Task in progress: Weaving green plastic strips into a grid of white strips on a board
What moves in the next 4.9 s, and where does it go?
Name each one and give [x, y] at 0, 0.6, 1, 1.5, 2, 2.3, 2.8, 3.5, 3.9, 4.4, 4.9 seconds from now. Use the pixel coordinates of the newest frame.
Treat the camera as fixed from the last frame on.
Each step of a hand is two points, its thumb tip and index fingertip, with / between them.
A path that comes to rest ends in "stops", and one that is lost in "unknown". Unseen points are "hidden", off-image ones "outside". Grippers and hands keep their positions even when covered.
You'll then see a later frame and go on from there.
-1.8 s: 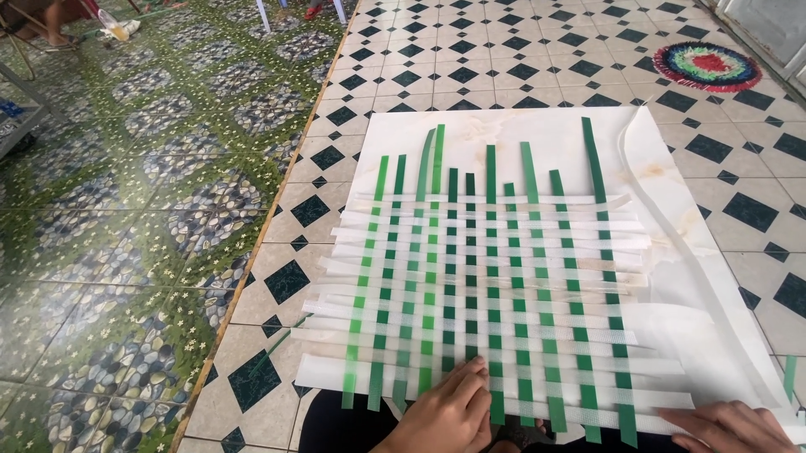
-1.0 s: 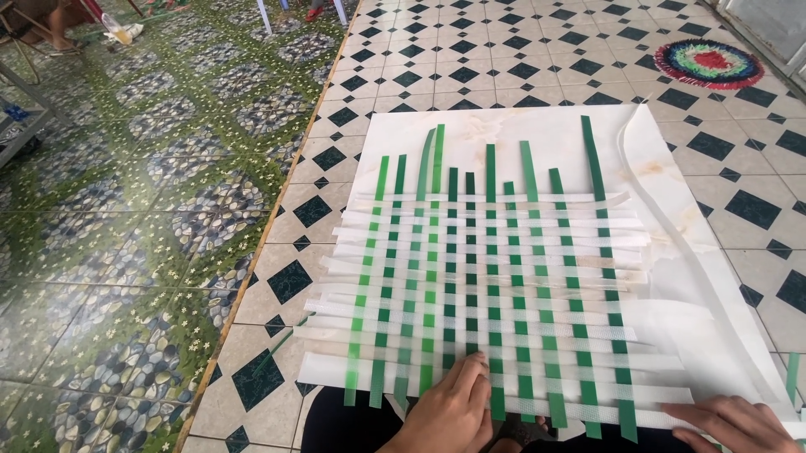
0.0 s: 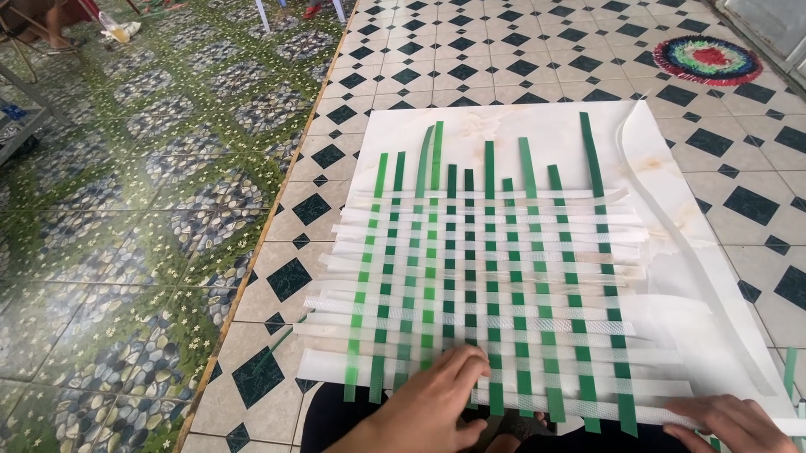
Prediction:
white plastic strip: [642, 414] [643, 418] [637, 417] [636, 418] [631, 416] [630, 415] [628, 417] [615, 415] [613, 415] [607, 408] [606, 404]
left hand: [483, 424]/[484, 380] [471, 426]/[485, 375] [455, 419]/[458, 380] [456, 421]/[460, 382] [457, 417]/[459, 378] [458, 418]/[454, 391] [458, 418]/[452, 402] [461, 416]/[457, 384] [459, 411]/[458, 382] [458, 399]/[458, 366] [446, 411]/[454, 350]
right hand: [667, 431]/[665, 405] [664, 428]/[671, 411] [679, 428]/[680, 401] [688, 430]/[682, 406] [692, 431]/[685, 406] [692, 429]/[687, 406] [691, 431]/[684, 407] [671, 436]/[669, 406] [665, 439]/[666, 413] [655, 430]/[663, 409] [643, 426]/[649, 403]

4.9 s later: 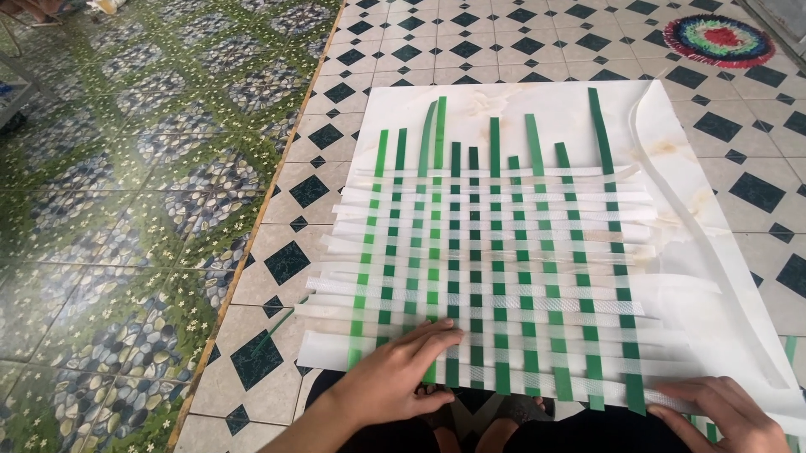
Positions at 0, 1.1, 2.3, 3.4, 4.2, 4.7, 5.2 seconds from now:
left hand: [452, 399]/[461, 338] [439, 373]/[436, 372] [438, 386]/[440, 374] [438, 388]/[437, 366] [443, 385]/[439, 366] [438, 389]/[443, 356] [429, 396]/[446, 352]
right hand: [651, 415]/[658, 392] [669, 411]/[673, 389] [673, 416]/[675, 391] [670, 416]/[676, 394] [667, 412]/[672, 392] [662, 413]/[668, 394] [655, 409]/[656, 392]

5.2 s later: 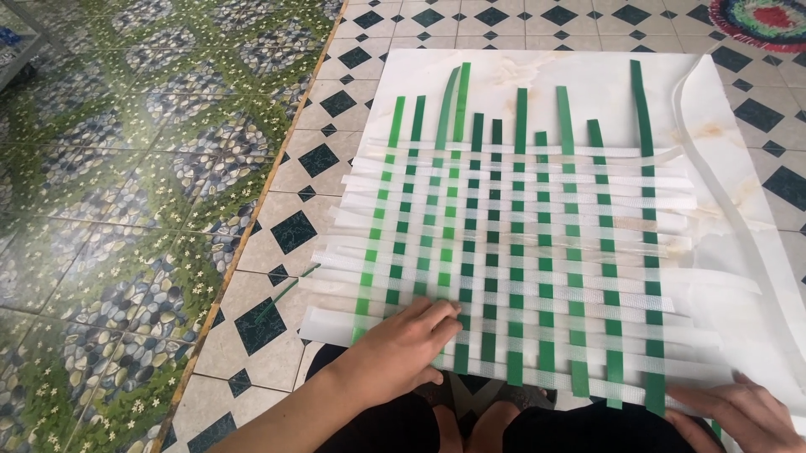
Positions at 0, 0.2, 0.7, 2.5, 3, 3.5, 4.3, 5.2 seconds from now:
white plastic strip: [622, 393] [621, 394] [622, 395] [632, 378] [626, 384] [626, 384] [630, 384] [631, 395]
left hand: [433, 378]/[454, 334] [448, 382]/[457, 330] [444, 363]/[454, 334] [418, 375]/[427, 330] [413, 367]/[421, 338] stops
right hand: [672, 408]/[676, 391] [670, 407]/[675, 390] [697, 410]/[699, 392] [701, 411]/[709, 381] [430, 394]/[426, 354] [431, 377]/[426, 351] [432, 373]/[430, 359] [442, 371]/[434, 359]

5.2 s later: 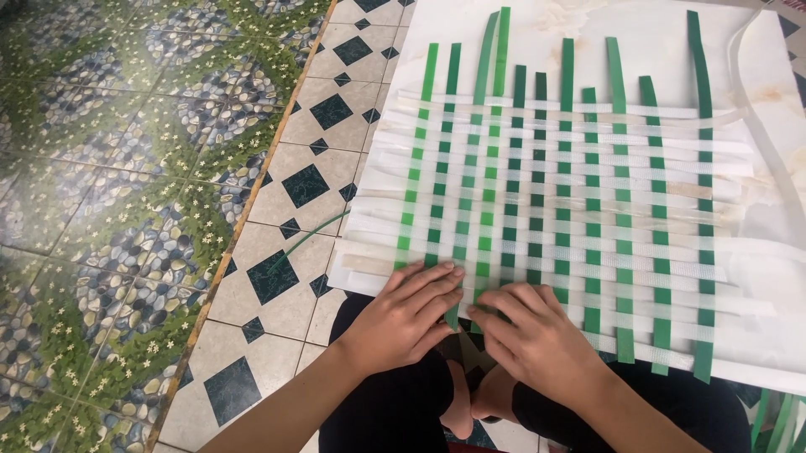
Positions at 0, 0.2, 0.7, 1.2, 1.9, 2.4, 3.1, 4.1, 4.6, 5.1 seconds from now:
right hand: [481, 326]/[472, 314] [466, 321]/[474, 309] [469, 323]/[477, 311] [465, 329]/[476, 315] [513, 339]/[473, 321] [504, 343]/[482, 319] [755, 374]/[786, 335] [757, 389]/[754, 366] [750, 390]/[752, 363] [750, 393]/[742, 369]

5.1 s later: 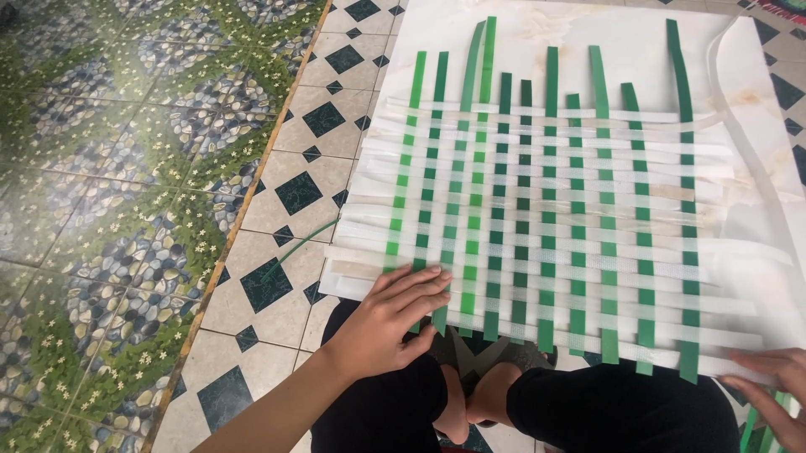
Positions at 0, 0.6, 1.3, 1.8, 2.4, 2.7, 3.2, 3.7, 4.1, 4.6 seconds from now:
white plastic strip: [649, 356] [650, 355] [649, 354] [644, 353] [634, 351] [632, 352] [627, 350] stops
left hand: [439, 324]/[453, 299] [444, 329]/[456, 300] [447, 334]/[460, 302] [446, 332]/[458, 302] [437, 327]/[433, 303] [434, 319]/[429, 307] [433, 316]/[427, 311] [425, 321]/[431, 301] [426, 324]/[429, 302] [427, 336]/[435, 285]
right hand: [736, 389]/[728, 366] [744, 389]/[723, 372] [744, 402]/[727, 366] [720, 383]/[724, 358] [724, 423]/[705, 376] [726, 396]/[715, 360] [712, 379]/[717, 355] [703, 378]/[711, 357] [700, 378]/[707, 356] [691, 382]/[701, 354]

